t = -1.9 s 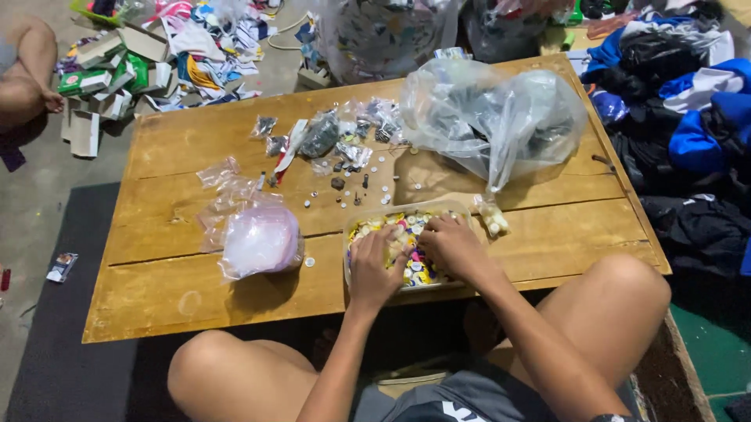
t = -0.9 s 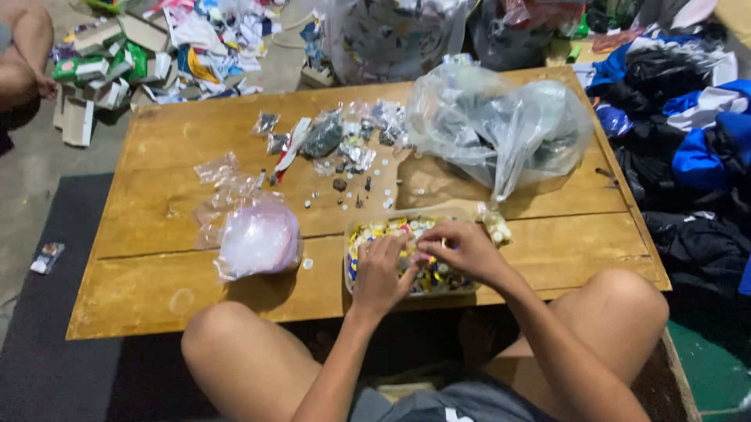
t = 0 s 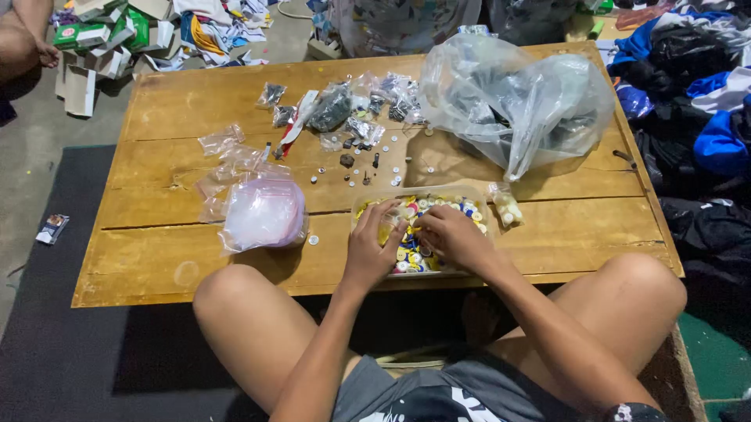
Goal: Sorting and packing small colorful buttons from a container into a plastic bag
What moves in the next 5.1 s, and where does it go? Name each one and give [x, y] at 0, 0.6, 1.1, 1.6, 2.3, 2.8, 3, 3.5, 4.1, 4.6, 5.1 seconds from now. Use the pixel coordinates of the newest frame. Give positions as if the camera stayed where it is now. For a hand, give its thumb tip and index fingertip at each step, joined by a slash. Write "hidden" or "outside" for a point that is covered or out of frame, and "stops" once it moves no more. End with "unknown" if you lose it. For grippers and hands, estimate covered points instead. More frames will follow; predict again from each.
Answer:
small clear plastic bag of yellow buttons: [392, 226] [398, 229] [412, 229] [414, 230] [391, 223] [401, 229] [403, 228] [413, 230] [412, 233] [409, 233] [405, 229]
left hand: [406, 221]/[400, 201] [412, 226]/[405, 201] [423, 240]/[420, 212] [419, 243]/[421, 210] [406, 220]/[398, 208] [414, 227]/[406, 212] [417, 229]/[409, 210] [422, 239]/[417, 211] [418, 244]/[420, 210] [423, 237]/[417, 218] [420, 230]/[412, 215]
right hand: [421, 236]/[420, 228] [420, 240]/[424, 234] [426, 232]/[428, 228] [431, 225]/[422, 219] [425, 253]/[421, 243] [430, 244]/[426, 235] [432, 238]/[427, 230] [436, 222]/[429, 216] [427, 230]/[421, 222] [442, 217]/[433, 209] [441, 237]/[434, 224]

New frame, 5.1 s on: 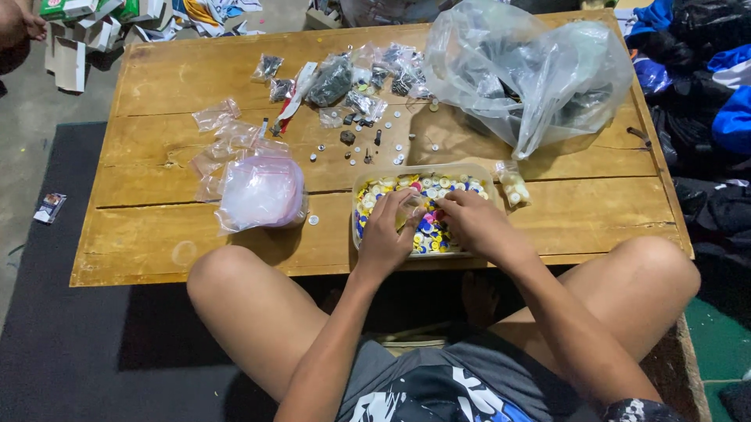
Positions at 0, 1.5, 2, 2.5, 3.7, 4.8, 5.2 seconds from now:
small clear plastic bag of yellow buttons: [410, 210] [417, 207] [414, 206] [422, 207] [421, 209] [427, 216] [418, 211]
left hand: [425, 211]/[417, 195] [428, 210]/[424, 190] [423, 218]/[423, 192] [424, 219]/[421, 192] [422, 233]/[425, 188] [433, 232]/[436, 211] [437, 228]/[427, 186]

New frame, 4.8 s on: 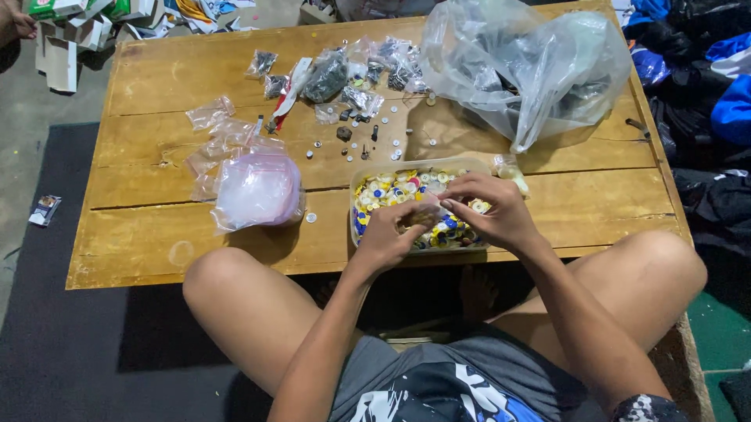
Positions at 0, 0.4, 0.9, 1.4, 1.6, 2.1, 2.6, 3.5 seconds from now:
small clear plastic bag of yellow buttons: [425, 211] [416, 206] [401, 199] [403, 200] [406, 205] [413, 209] [416, 210] [406, 208]
left hand: [431, 227]/[434, 206] [435, 223]/[425, 181] [422, 205]/[408, 172] [420, 209]/[407, 175] [424, 213]/[409, 179] [426, 224]/[418, 187] [428, 223]/[420, 191] [423, 212]/[414, 189]
right hand: [444, 202]/[440, 198] [434, 215]/[427, 209] [439, 217]/[439, 204] [440, 223]/[433, 215] [441, 214]/[430, 202] [443, 197]/[440, 184] [448, 196]/[436, 188] [444, 213]/[434, 204]

